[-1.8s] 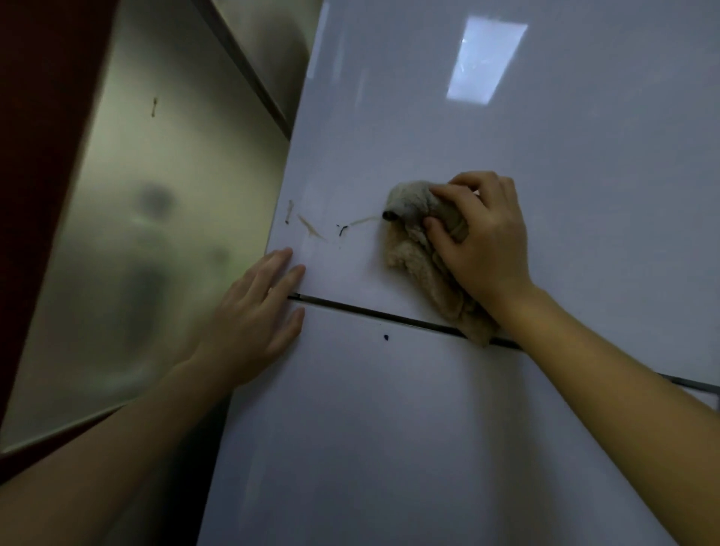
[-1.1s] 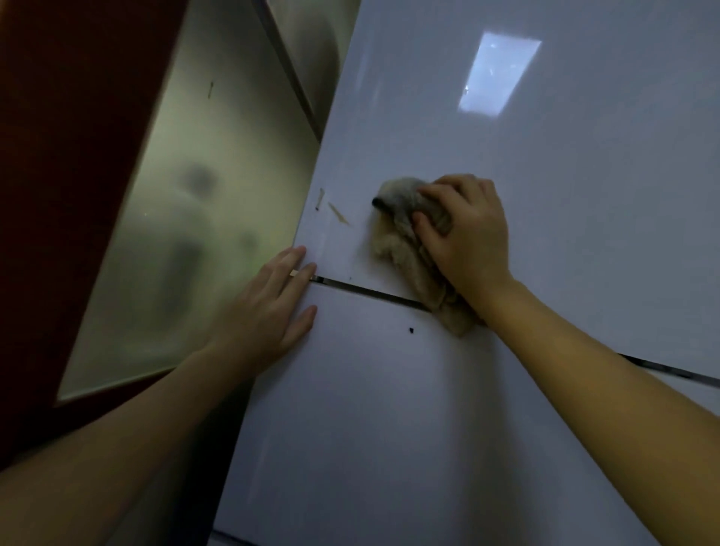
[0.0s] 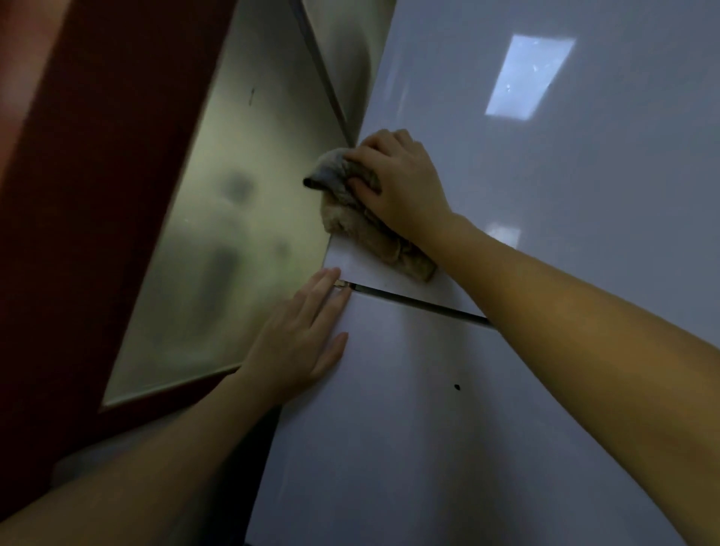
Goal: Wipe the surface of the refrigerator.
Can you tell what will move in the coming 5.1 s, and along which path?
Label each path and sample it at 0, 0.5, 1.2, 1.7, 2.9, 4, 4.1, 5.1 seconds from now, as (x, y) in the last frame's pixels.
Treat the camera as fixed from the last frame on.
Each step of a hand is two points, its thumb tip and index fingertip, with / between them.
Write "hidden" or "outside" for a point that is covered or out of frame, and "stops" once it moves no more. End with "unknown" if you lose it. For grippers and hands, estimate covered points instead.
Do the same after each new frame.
gray-beige rag: (360, 213) (395, 254) (497, 364) (474, 409) (655, 381) (631, 79) (639, 33) outside
left hand: (345, 328)/(340, 283) (351, 329)/(342, 285) (351, 332)/(340, 287) (380, 348)/(373, 302) (446, 339)/(434, 294) (486, 64)/(473, 43) (501, 22)/(487, 4) outside
right hand: (355, 180)/(354, 158) (395, 216)/(396, 191) (504, 324)/(508, 299) (486, 367)/(488, 343) (682, 340)/(695, 315) (642, 35)/(649, 14) outside outside

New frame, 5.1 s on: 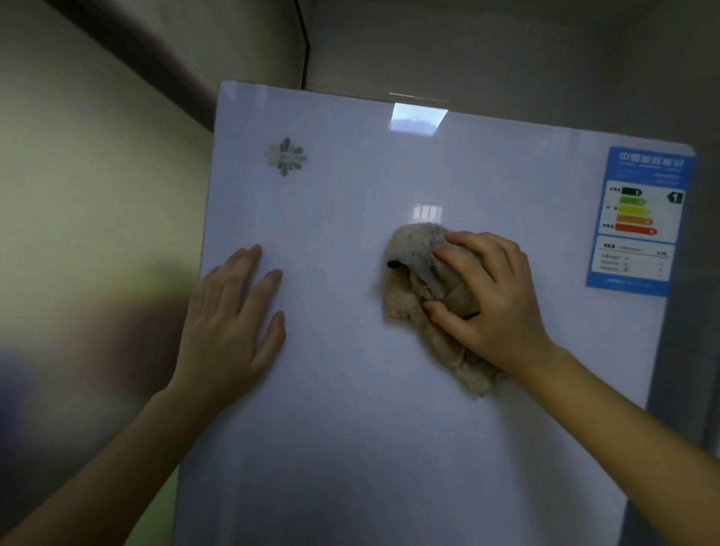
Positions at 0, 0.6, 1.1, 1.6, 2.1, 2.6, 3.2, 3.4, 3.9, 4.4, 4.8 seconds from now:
gray-beige rag: (432, 299) (288, 146) (317, 161) (349, 263) (411, 271) (534, 206) (583, 347) (597, 373) (544, 390) (407, 377) (389, 275)
left hand: (276, 310)/(267, 270) (265, 336)/(256, 293) (264, 352)/(256, 305) (264, 350)/(255, 304) (333, 320)/(322, 274) (361, 326)/(350, 281) (366, 329)/(349, 282) (366, 335)/(346, 287) (327, 350)/(307, 304) (264, 358)/(245, 313) (252, 375)/(241, 333)
right hand: (430, 293)/(442, 246) (285, 138)/(299, 80) (322, 149)/(328, 92) (354, 241)/(338, 204) (418, 252)/(410, 207) (538, 197)/(558, 137) (586, 333)/(591, 287) (598, 366)/(618, 319) (542, 375)/(553, 325) (415, 362)/(406, 319) (403, 257)/(402, 211)

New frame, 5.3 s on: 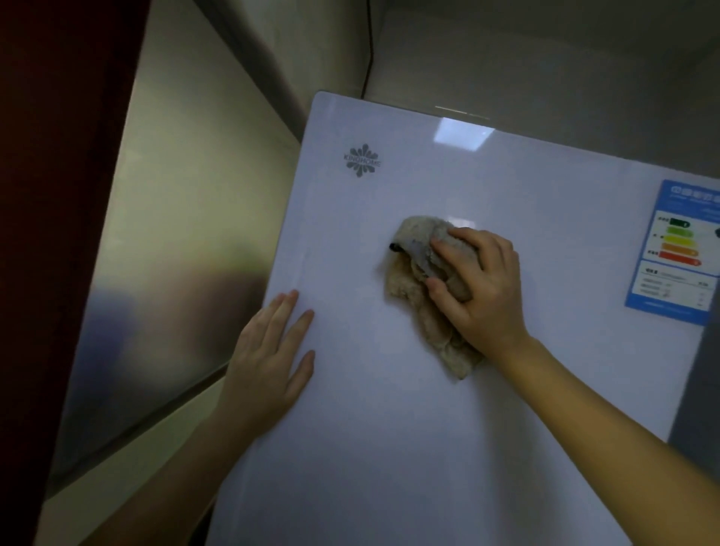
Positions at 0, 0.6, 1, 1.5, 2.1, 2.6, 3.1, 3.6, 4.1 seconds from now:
gray-beige rag: (429, 288) (414, 253) (361, 388) (308, 332) (494, 435) outside (620, 465) (586, 543) outside
left hand: (309, 349)/(303, 308) (303, 377)/(297, 336) (288, 407)/(281, 370) (281, 427)/(273, 384) (344, 425)/(339, 382) (412, 438)/(402, 391) (413, 437)/(401, 390) (383, 455)/(371, 403) (332, 474)/(325, 425)
right hand: (433, 271)/(440, 238) (422, 236)/(433, 200) (365, 369)/(355, 341) (318, 316)/(314, 277) (504, 416)/(503, 383) outside/(522, 527) (627, 451)/(642, 414) (592, 523)/(581, 487) outside

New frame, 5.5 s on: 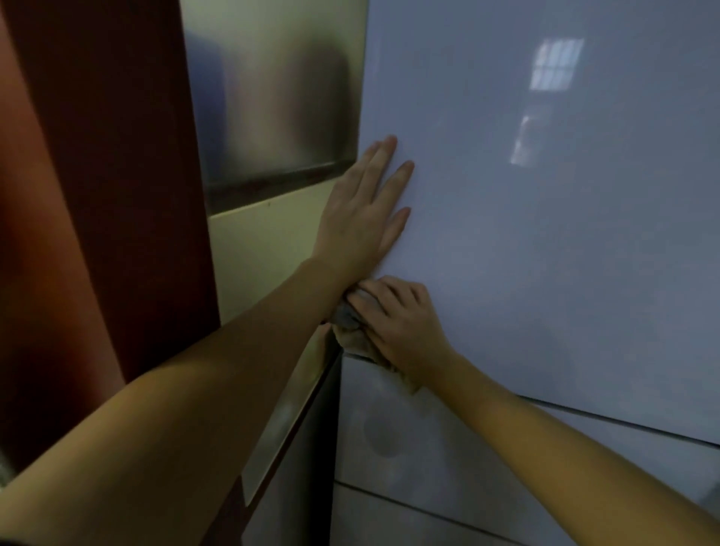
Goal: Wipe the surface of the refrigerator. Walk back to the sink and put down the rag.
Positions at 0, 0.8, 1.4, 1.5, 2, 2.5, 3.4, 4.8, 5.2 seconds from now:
gray-beige rag: (358, 335) (610, 336) (713, 338) (703, 360) (687, 446) outside hidden hidden hidden
left hand: (402, 201)/(398, 162) (482, 237)/(470, 194) (502, 246)/(492, 196) (514, 253)/(503, 205) (519, 263)/(504, 215) (539, 510)/(509, 477) outside unknown
right hand: (362, 307)/(355, 288) (622, 319)/(636, 284) outside (710, 346)/outside (690, 428)/(680, 391) outside unknown

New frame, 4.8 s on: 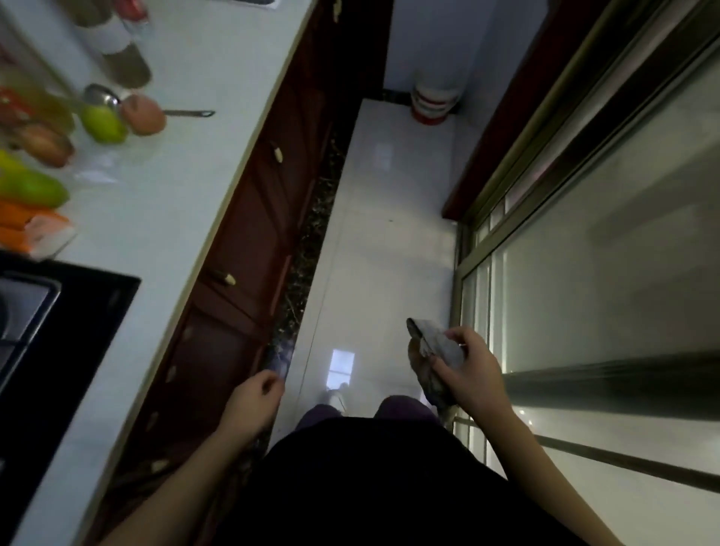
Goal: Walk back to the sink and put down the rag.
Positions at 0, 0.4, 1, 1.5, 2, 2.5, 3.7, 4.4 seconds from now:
gray-beige rag: (435, 362) (454, 284) (421, 141) (445, 65) (448, 3) outside outside outside
left hand: (281, 385)/(283, 393) (301, 287)/(304, 294) (301, 182)/(307, 183) (341, 81)/(343, 85) (352, 34)/(353, 39) (349, 5)/(351, 10) outside outside
right hand: (428, 358)/(442, 340) (446, 281)/(463, 271) (418, 136)/(426, 126) (443, 65)/(452, 56) outside outside outside outside

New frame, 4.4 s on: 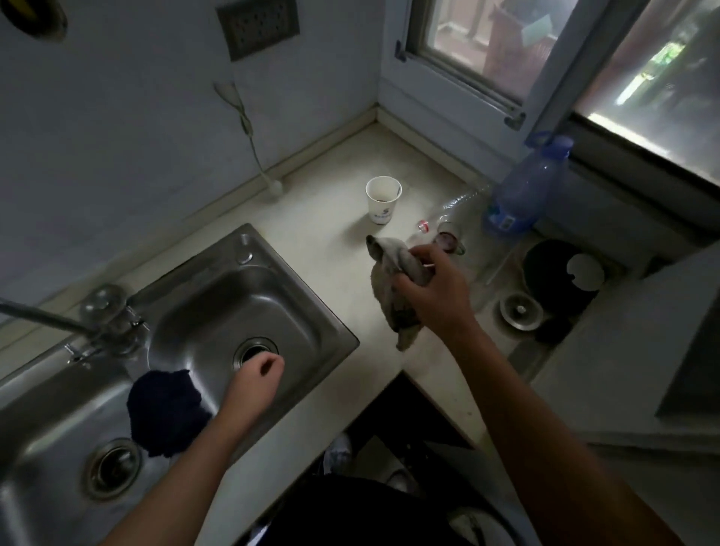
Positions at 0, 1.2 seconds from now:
left hand: (279, 362)/(285, 365) (292, 354)/(298, 358)
right hand: (395, 274)/(406, 261) (390, 324)/(402, 289)

